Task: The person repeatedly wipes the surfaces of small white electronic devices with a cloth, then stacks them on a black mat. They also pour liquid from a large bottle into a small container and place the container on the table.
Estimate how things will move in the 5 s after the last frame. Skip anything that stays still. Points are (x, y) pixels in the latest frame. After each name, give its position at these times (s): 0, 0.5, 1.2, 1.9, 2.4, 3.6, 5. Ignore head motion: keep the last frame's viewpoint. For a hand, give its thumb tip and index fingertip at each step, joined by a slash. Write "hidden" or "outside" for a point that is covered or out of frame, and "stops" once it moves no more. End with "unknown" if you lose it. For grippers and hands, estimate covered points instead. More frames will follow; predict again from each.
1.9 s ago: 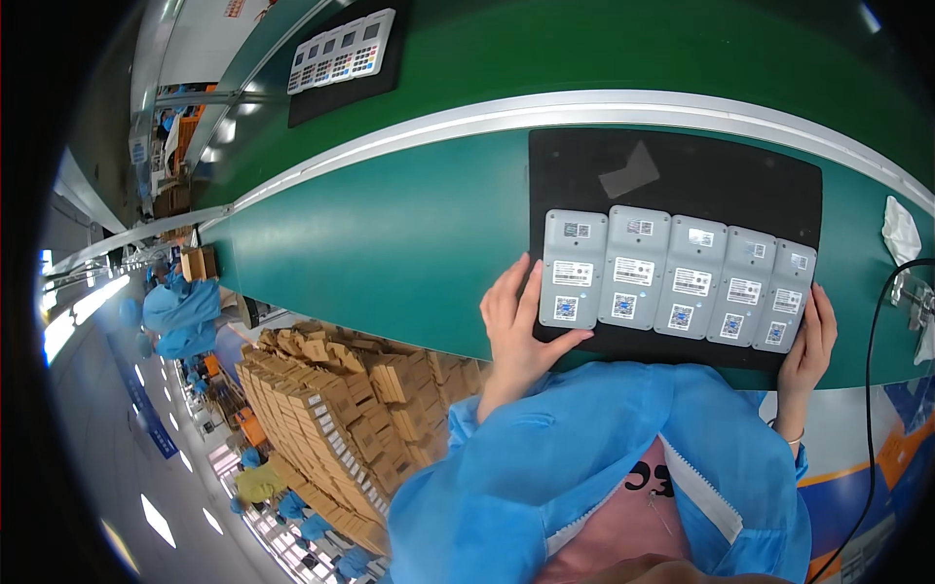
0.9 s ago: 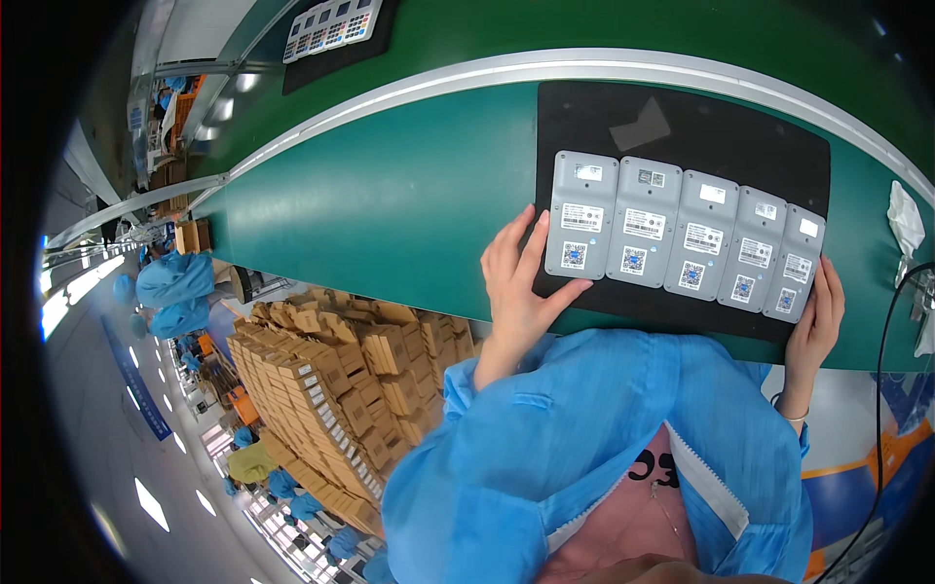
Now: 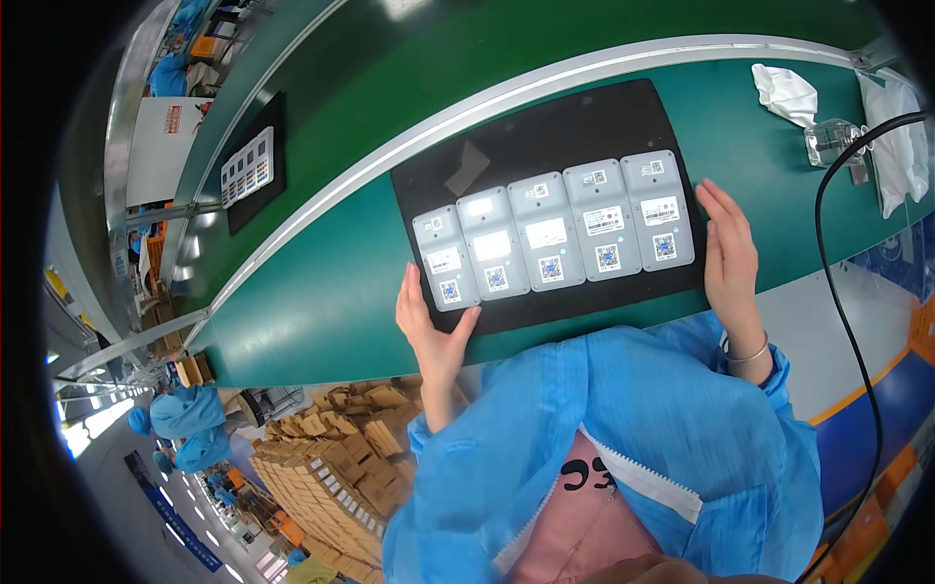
white payment terminal: (444, 258) (442, 259) (485, 238) (481, 241) (441, 256) (507, 206) (490, 226)
white payment terminal: (492, 244) (492, 244) (492, 244) (507, 216) (469, 241) (514, 232) (501, 250)
white payment terminal: (545, 232) (545, 232) (545, 232) (520, 194) (512, 207) (511, 256) (512, 270)
white payment terminal: (602, 220) (602, 220) (587, 216) (548, 217) (529, 233) (513, 292) (500, 299)
white payment terminal: (657, 210) (656, 198) (608, 181) (570, 228) (542, 261) (514, 315) (505, 319)
left hand: (477, 310)/(416, 267) (499, 297)/(455, 235) (566, 279)/(525, 212) (527, 278)/(495, 225) (490, 296)/(428, 228) (528, 357)/(469, 191) (423, 327)/(459, 211)
right hand: (710, 228)/(700, 190) (667, 253)/(660, 196) (641, 234)/(617, 169) (528, 275)/(509, 229) (534, 238)/(533, 168) (540, 301)/(564, 183) (570, 301)/(554, 205)

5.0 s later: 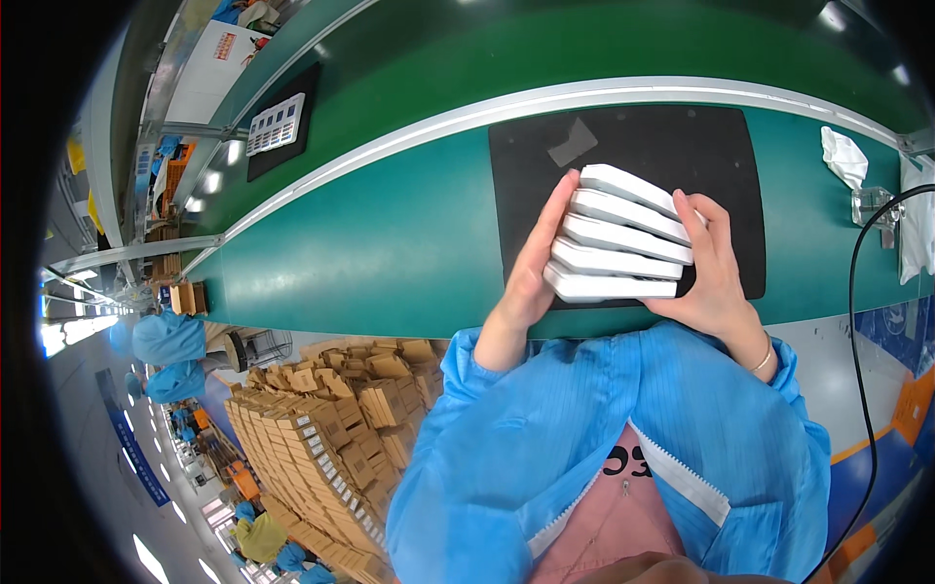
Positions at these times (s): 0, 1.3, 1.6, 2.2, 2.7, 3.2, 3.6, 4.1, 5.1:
white payment terminal: (631, 190) (592, 200) (533, 202) (572, 211) (570, 224) (523, 222) (516, 218) (526, 221) (526, 221)
white payment terminal: (630, 216) (597, 223) (554, 224) (595, 209) (596, 215) (593, 218) (574, 217) stops
white payment terminal: (625, 241) (593, 246) (558, 244) (621, 219) (622, 220) (632, 216) stops
white payment terminal: (617, 263) (589, 263) (565, 264) (635, 228) (639, 227) (661, 227) (687, 211) (684, 222) (691, 219)
white payment terminal: (611, 286) (586, 286) (570, 283) (659, 247) (664, 247) (734, 208) (741, 201) (733, 223) (729, 214)
left hand: (533, 274)/(567, 177) (558, 300)/(576, 187) (551, 297)/(508, 210) (621, 315)/(592, 239) (588, 288)/(573, 180) (605, 286)/(607, 168) (589, 276)/(604, 170) (535, 289)/(478, 218) (566, 279)/(507, 209)
right hand: (648, 291)/(672, 193) (604, 318)/(630, 170) (652, 241)/(649, 188) (633, 316)/(664, 193) (644, 300)/(654, 194) (650, 295)/(649, 177) (681, 277)/(684, 167) (774, 224)/(770, 187) (683, 266)/(727, 187)

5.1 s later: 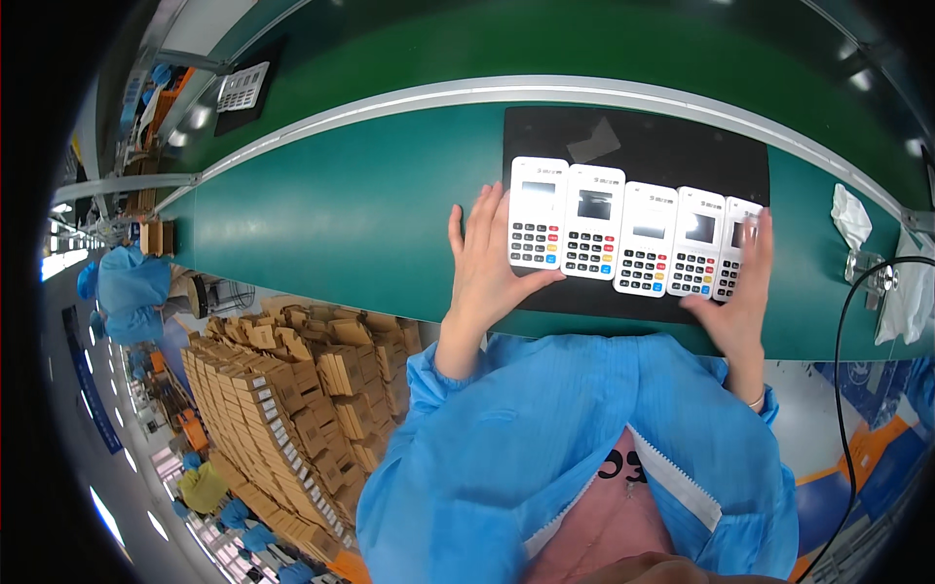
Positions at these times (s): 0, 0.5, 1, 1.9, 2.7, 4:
white wiping cloth: (850, 218) (850, 218) (850, 218) (754, 145) (707, 191) (865, 276)
right hand: (681, 288)/(741, 222) (657, 296)/(720, 220) (798, 229)/(826, 202) (788, 171)/(790, 164) (649, 229)/(630, 214) (794, 220)/(803, 202)

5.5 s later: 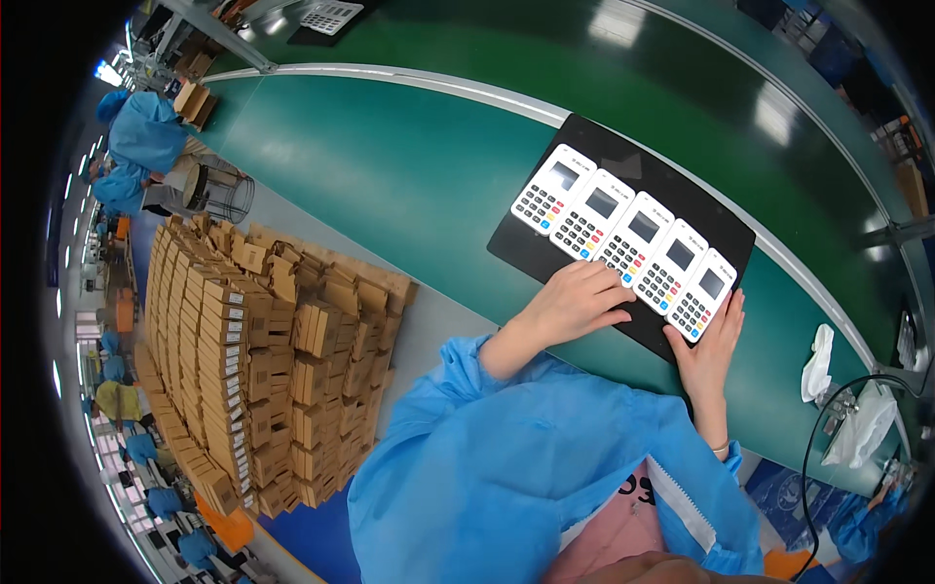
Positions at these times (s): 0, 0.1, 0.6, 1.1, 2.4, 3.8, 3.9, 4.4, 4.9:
white wiping cloth: (817, 365) (817, 365) (817, 365) (817, 365) (827, 417) (660, 230) (658, 224) (619, 194) (646, 200)
left hand: (624, 319)/(629, 298) (622, 320)/(628, 303) (549, 260)/(512, 181) (546, 258)/(511, 185) (521, 241)/(496, 177) (561, 255)/(518, 182) (564, 253)/(517, 181) (579, 247)/(525, 177) (575, 246)/(522, 176)

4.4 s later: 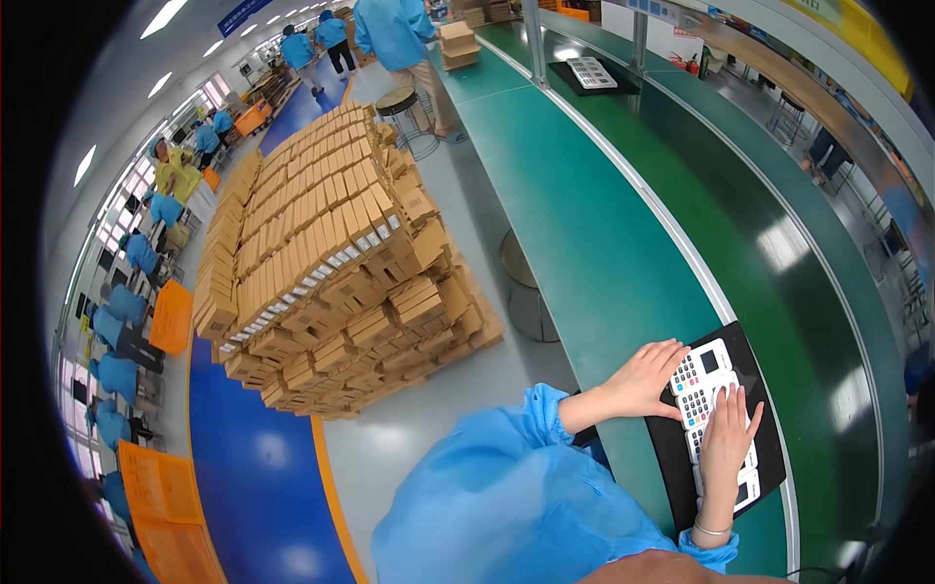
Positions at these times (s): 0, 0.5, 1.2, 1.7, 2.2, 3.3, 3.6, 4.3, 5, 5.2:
black mat: (716, 429) (716, 429) (701, 417) (764, 298) (750, 250) stops
white wiping cloth: (726, 401) (738, 418) (760, 518) stops
left hand: (679, 418)/(686, 346) (677, 416)/(685, 345) (631, 442)/(658, 428) (735, 330)/(742, 317) (708, 416)/(725, 415) (718, 429)/(733, 426) (717, 428)/(734, 425) (718, 422)/(733, 419) (713, 428)/(724, 427) (711, 426)/(726, 425)
right hand: (717, 416)/(725, 391) (732, 439)/(735, 416) outside (656, 571)/(670, 576) (675, 581)/outside outside outside outside outside unknown

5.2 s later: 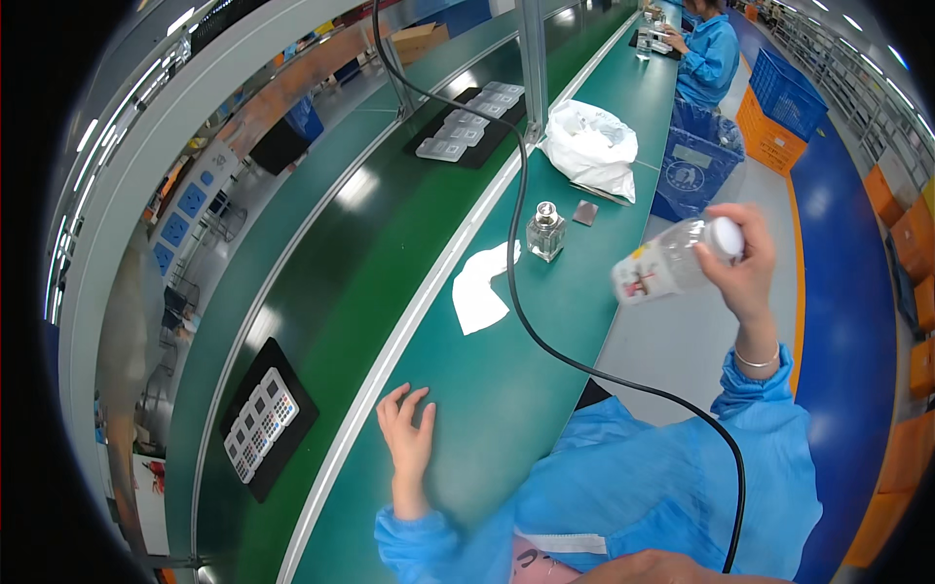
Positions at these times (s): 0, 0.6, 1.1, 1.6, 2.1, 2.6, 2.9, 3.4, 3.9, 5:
white wiping cloth: (479, 285) (479, 285) (479, 285) (479, 285) (479, 285) (479, 285) (479, 285) (479, 285) (513, 243) (512, 258)
large clear plastic bottle with white cap: (672, 260) (517, 347) stops
small glass dispenser bottle: (545, 235) (545, 235) (559, 233) (483, 306) (474, 305) (480, 293) (479, 295) (492, 290) stops
metal pump cap with tube: (546, 212) (546, 212) (555, 210) (480, 284) (471, 288) (466, 283) (474, 280) (483, 230) (507, 217) hidden
left hand: (432, 409)/(424, 394) (441, 402)/(430, 383) (448, 393)/(437, 374) (488, 349)/(450, 315) (499, 316)/(460, 293) (503, 307)/(464, 284) (504, 305)/(465, 281) (512, 304)/(457, 272) (499, 252)/(496, 248) (507, 256)/(494, 238)
right hand: (692, 248)/(709, 216) (551, 309)/(549, 268) (555, 248)/(571, 208) (512, 311)/(485, 281) (484, 305)/(466, 286) (477, 283)/(453, 262) (490, 291)/(471, 278) (505, 231)/(480, 231) (516, 228)/(497, 211) (518, 227)/(516, 221)

